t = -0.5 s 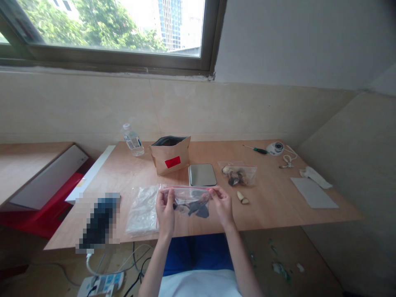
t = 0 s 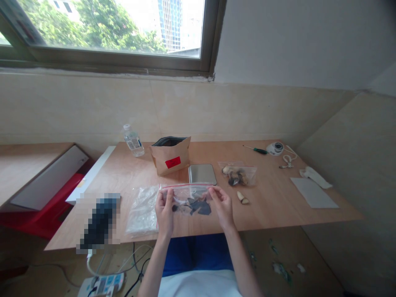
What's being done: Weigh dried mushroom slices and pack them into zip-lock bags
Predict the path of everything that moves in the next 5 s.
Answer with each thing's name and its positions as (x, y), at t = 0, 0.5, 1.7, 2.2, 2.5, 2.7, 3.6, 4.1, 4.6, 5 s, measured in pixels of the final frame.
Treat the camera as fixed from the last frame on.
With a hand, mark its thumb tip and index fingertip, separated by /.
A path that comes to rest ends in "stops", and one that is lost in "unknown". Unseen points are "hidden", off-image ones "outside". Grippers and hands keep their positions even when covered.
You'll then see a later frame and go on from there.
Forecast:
left hand: (171, 191)/(173, 195) (168, 193)/(173, 199) (175, 194)/(176, 197) (174, 193)/(175, 195) (174, 193)/(174, 193) (175, 193)/(174, 193) (178, 196)/(178, 196) (177, 196)/(178, 196) (177, 194)/(177, 194) (181, 195)/(182, 196)
right hand: (210, 189)/(207, 189) (214, 189)/(212, 190) (221, 187)/(217, 190) (212, 190)/(209, 190) (217, 189)/(214, 189) (217, 189)/(215, 189) (216, 191)/(213, 192) (217, 192)/(214, 192) stops

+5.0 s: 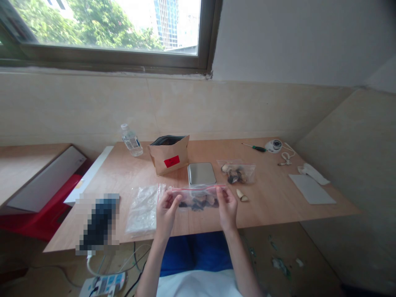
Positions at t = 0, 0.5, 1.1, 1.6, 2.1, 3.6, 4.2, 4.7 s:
clear zip-lock bag of dried mushroom slices: (197, 198) (193, 200) (194, 200) (194, 202) (193, 203) stops
left hand: (180, 194)/(181, 195) (178, 194)/(178, 195) (179, 194)/(178, 195) (180, 195)/(180, 194) (177, 194)/(178, 194) (188, 200)/(189, 199) stops
right hand: (218, 188)/(213, 189) (208, 192)/(205, 190) (211, 192)/(209, 193) (206, 194)/(203, 191) (204, 194)/(202, 194) (201, 198)/(200, 201) (200, 199)/(197, 197) (202, 196)/(198, 203)

